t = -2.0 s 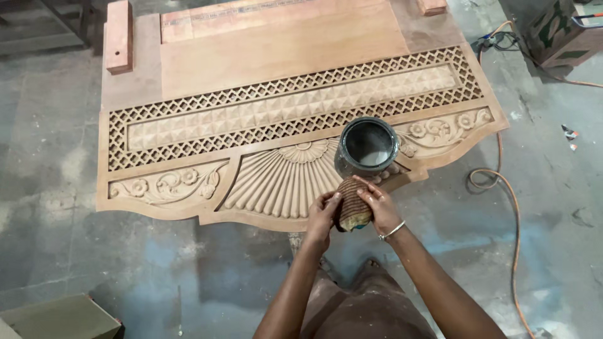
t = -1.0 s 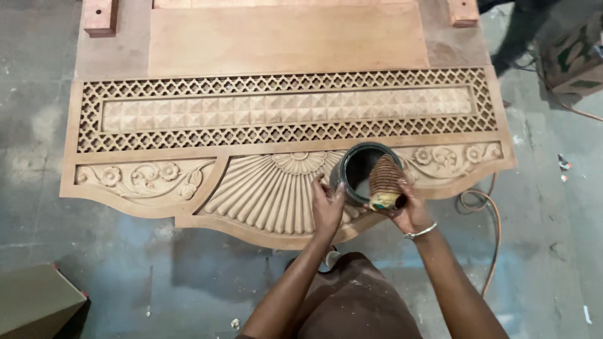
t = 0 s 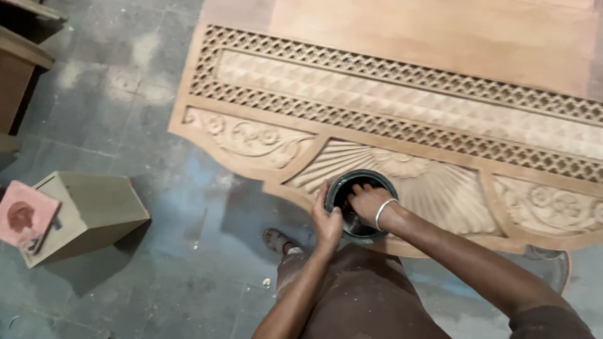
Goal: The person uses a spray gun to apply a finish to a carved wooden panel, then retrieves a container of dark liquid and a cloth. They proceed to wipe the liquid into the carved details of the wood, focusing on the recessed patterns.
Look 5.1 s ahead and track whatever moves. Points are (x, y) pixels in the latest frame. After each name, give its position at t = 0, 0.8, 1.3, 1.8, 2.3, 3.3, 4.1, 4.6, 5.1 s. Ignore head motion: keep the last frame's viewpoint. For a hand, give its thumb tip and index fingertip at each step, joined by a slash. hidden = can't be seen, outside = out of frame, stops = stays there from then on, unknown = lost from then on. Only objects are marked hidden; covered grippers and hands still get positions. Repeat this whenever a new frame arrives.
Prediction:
dark metal can of finish: (361, 205) (133, 164) (61, 57) outside outside outside outside outside outside
brown striped cloth pad: (352, 205) (139, 164) (73, 66) outside outside outside outside outside outside
left hand: (335, 209)/(326, 180) (125, 177)/(110, 157) (59, 75)/(45, 54) outside outside outside outside outside outside
right hand: (359, 209)/(354, 200) (146, 169)/(144, 165) (75, 72)/(75, 70) outside outside outside outside outside outside

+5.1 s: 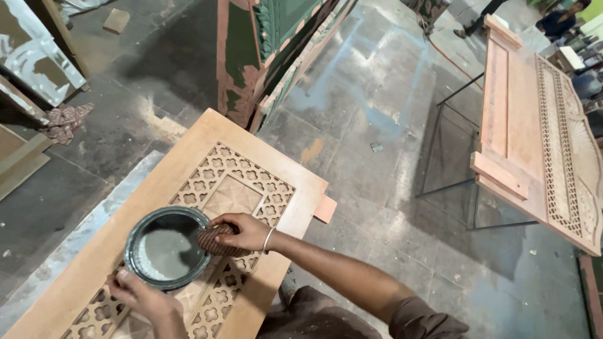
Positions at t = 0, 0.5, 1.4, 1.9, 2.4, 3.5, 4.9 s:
brown striped cloth pad: (221, 240) (250, 234) (288, 195) (292, 189) (288, 183) (282, 191) (302, 187)
left hand: (123, 276)/(115, 276) (178, 282)/(181, 273) (253, 190)/(237, 177) stops
right hand: (219, 241)/(210, 226) (256, 219)/(242, 219) (294, 202)/(285, 186) (302, 196)/(287, 186) (295, 189)/(283, 181) (291, 205)/(284, 198) (312, 190)/(293, 186)

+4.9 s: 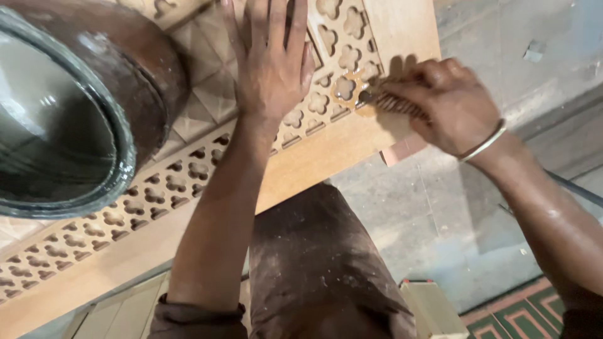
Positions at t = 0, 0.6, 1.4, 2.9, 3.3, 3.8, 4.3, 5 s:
brown striped cloth pad: (398, 100) (415, 98) (422, 105) (373, 84) (383, 61) (376, 44) (360, 26) (404, 11)
right hand: (410, 120)/(385, 88) (416, 117)/(409, 85) (424, 99)/(403, 70) (370, 88)/(381, 62) (379, 57)/(379, 39) (379, 53)/(387, 36) (352, 44)/(363, 6) (385, 11)/outside

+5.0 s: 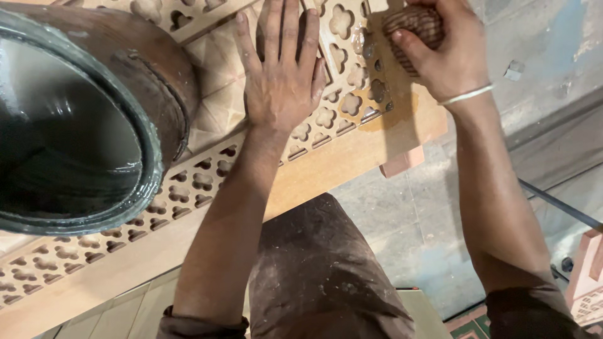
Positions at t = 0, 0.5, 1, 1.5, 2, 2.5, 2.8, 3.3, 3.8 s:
brown striped cloth pad: (414, 36) (406, 32) (407, 69) (421, 76) (401, 63) (366, 62) (414, 58) (386, 72) (400, 30)
right hand: (396, 35)/(412, 2) (399, 53)/(393, 16) (399, 84)/(397, 52) (406, 71)/(414, 56) (380, 64)/(389, 49) (359, 78)/(371, 54) (397, 67)/(412, 38) (395, 88)/(375, 62) (398, 64)/(368, 38)

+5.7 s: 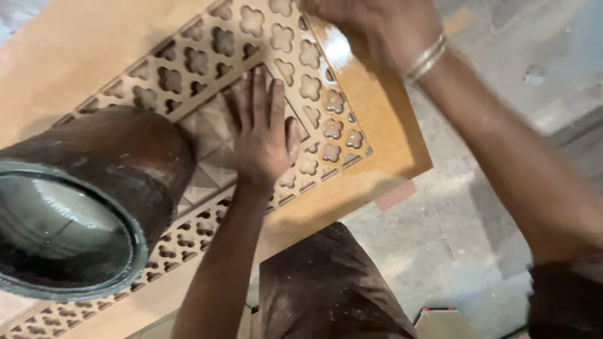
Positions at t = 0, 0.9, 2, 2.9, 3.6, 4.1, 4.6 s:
brown striped cloth pad: (330, 9) (261, 245) (392, 177) hidden (197, 203) (295, 186) (322, 131)
left hand: (294, 120)/(276, 80) (286, 117)/(271, 82) (287, 122)/(274, 83) (191, 242)/(178, 226) (201, 245)/(182, 227) (239, 201)/(231, 185) (258, 70)/(229, 33)
right hand: (387, 61)/(371, 49) (259, 268)/(244, 260) (374, 192)/(372, 182) (57, 230)/(52, 210) (171, 182)/(173, 174) (297, 175)/(280, 154) (314, 132)/(310, 111)

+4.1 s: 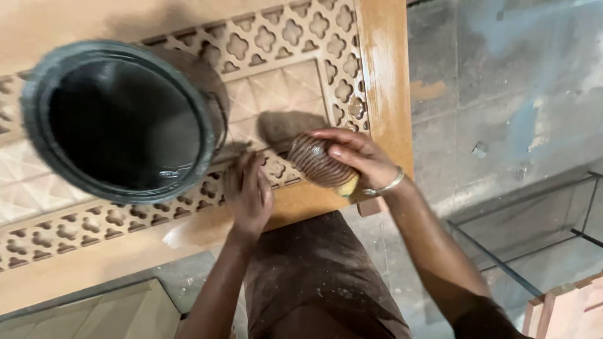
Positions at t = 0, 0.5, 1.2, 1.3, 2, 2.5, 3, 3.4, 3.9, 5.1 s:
brown striped cloth pad: (323, 163) (350, 127) (373, 128) (364, 123) (359, 118) (352, 99) (380, 81) (354, 93) (355, 91) (342, 52)
left hand: (261, 170)/(260, 152) (311, 65)/(301, 28) (316, 60)/(301, 22) (316, 60)/(301, 23) (317, 60)/(301, 28) (316, 59)/(301, 25) (316, 58)/(301, 26) (316, 59)/(301, 26) (317, 59)/(301, 25) (308, 63)/(299, 34)
right hand: (330, 153)/(315, 135) (344, 126)/(345, 109) (364, 131)/(369, 110) (354, 127)/(359, 108) (349, 122)/(350, 103) (350, 100)/(350, 85) (366, 88)/(373, 55) (378, 111)/(353, 96) (376, 109)/(354, 94) (335, 83)/(326, 67)

